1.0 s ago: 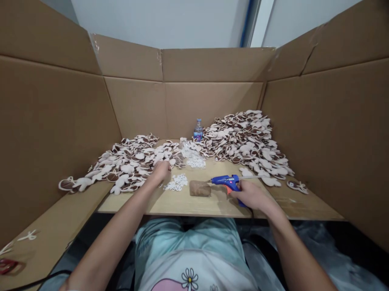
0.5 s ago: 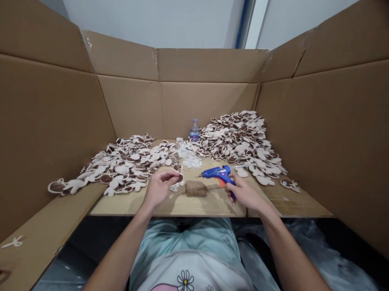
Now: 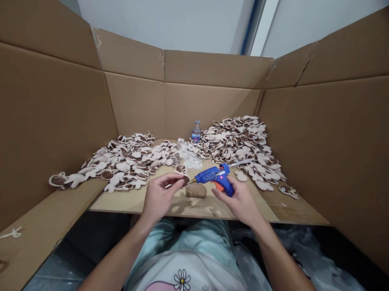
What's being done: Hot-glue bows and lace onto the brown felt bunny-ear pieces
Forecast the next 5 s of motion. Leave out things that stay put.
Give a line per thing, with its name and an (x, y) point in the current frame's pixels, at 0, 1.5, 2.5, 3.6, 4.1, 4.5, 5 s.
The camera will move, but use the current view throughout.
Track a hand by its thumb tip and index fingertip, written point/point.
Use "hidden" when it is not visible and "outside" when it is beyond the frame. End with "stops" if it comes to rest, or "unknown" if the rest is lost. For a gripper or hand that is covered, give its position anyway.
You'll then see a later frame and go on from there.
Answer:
blue hot glue gun: (216, 176) (218, 175) (223, 189) hidden (219, 191) stops
brown felt bunny piece: (183, 176) (183, 176) (174, 171) (163, 169) (166, 171) (183, 179) (193, 184)
small white decoration: hidden hidden hidden hidden (186, 176) (201, 189) (200, 196)
left hand: (184, 180)/(184, 178) (184, 183)/(183, 178) (174, 176)/(174, 171) (163, 171)/(165, 167) (166, 173)/(169, 168) (183, 186)/(187, 181) (193, 198)/(196, 188)
right hand: (213, 188)/(222, 192) (217, 187)/(222, 190) (223, 193)/(228, 201) (175, 182)/(176, 179) (185, 178)/(185, 176) (201, 191)/(203, 190) (206, 199)/(202, 199)

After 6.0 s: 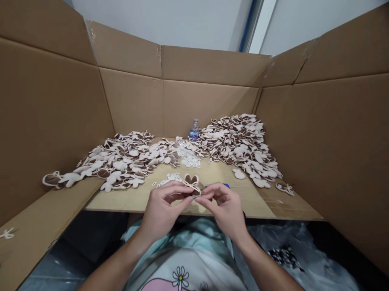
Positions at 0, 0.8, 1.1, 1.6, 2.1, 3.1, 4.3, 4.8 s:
blue hot glue gun: (226, 186) (226, 186) (226, 186) (223, 189) (222, 191) (224, 173) (211, 177) (211, 177)
brown felt bunny piece: (193, 185) (196, 195) (193, 199) (199, 189) hidden hidden hidden hidden
brown felt bunny piece: hidden hidden hidden hidden hidden (140, 167) (178, 180) (176, 179)
left hand: (193, 198)/(196, 192) (196, 211)/(198, 200) (196, 216)/(190, 207) (196, 211)/(192, 198) (134, 185)/(133, 177) (142, 163)/(143, 162) (180, 188)/(178, 189) (179, 186)/(179, 193)
right hand: (197, 198)/(203, 194) (198, 219)/(201, 186) (197, 209)/(191, 197) (205, 188)/(205, 186) (223, 194)/(232, 199) (226, 182)/(227, 184) (209, 189)/(215, 191) (210, 187)/(215, 191)

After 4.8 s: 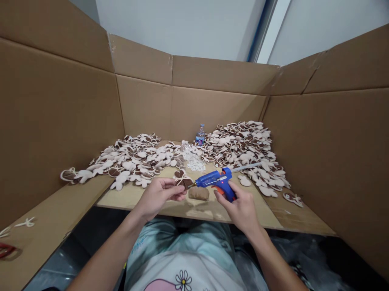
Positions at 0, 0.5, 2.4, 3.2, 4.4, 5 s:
blue hot glue gun: (219, 180) (219, 180) hidden hidden (226, 193) (226, 193)
brown felt bunny piece: (184, 180) (184, 181) (162, 174) (167, 174) (200, 187) (200, 188)
left hand: (187, 188)/(186, 194) (187, 188)/(187, 193) (166, 177)/(165, 182) (166, 176)/(165, 178) (201, 203)/(205, 193) (202, 201)/(205, 196)
right hand: (216, 191)/(221, 195) (218, 191)/(219, 192) (182, 179)/(182, 176) (177, 179)/(177, 176) (209, 203)/(216, 202) (208, 203)/(213, 204)

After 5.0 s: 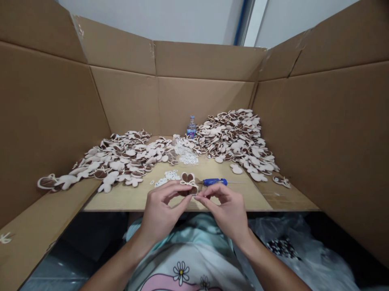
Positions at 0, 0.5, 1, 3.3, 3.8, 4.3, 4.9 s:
right hand: (197, 197)/(203, 198) (198, 196)/(204, 197) (198, 210)/(204, 187) (221, 169)/(224, 175) (219, 177)/(223, 180) (223, 198)/(235, 204) (222, 190)/(227, 193)

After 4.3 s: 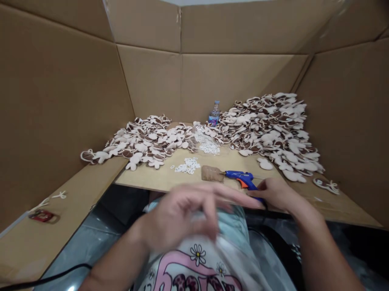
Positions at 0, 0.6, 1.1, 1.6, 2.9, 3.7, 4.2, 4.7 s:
blue hot glue gun: (243, 178) (246, 174) (259, 156) (268, 150) (243, 160) (250, 159) (255, 158) (262, 156)
brown felt bunny piece: hidden (158, 156) (169, 154) (183, 152) (199, 159) stops
left hand: (204, 182)/(201, 207) (158, 158)/(159, 159) unknown
right hand: (247, 190)/(261, 199) (246, 182)/(252, 186) (252, 164)/(246, 160) (254, 166)/(252, 157) (233, 174)/(235, 176) (236, 174)/(240, 179) (237, 173)/(241, 178) (242, 171)/(244, 175)

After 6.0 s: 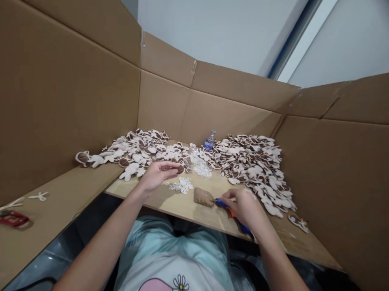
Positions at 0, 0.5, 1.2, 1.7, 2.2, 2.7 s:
brown felt bunny piece: (179, 167) (178, 168) (181, 171) (202, 183) (215, 191) (216, 196)
small white decoration: hidden hidden hidden (215, 203) (220, 206) (222, 208)
left hand: (179, 172)/(180, 167) (179, 171)/(180, 167) (182, 174)/(183, 169) (202, 189)/(208, 187) (214, 209)/(218, 198) (215, 208)/(221, 203)
right hand: (220, 197)/(222, 204) (186, 177)/(186, 174) (187, 177)/(188, 175) (220, 206)/(216, 206) (225, 211)/(225, 209) (225, 211)/(231, 214)

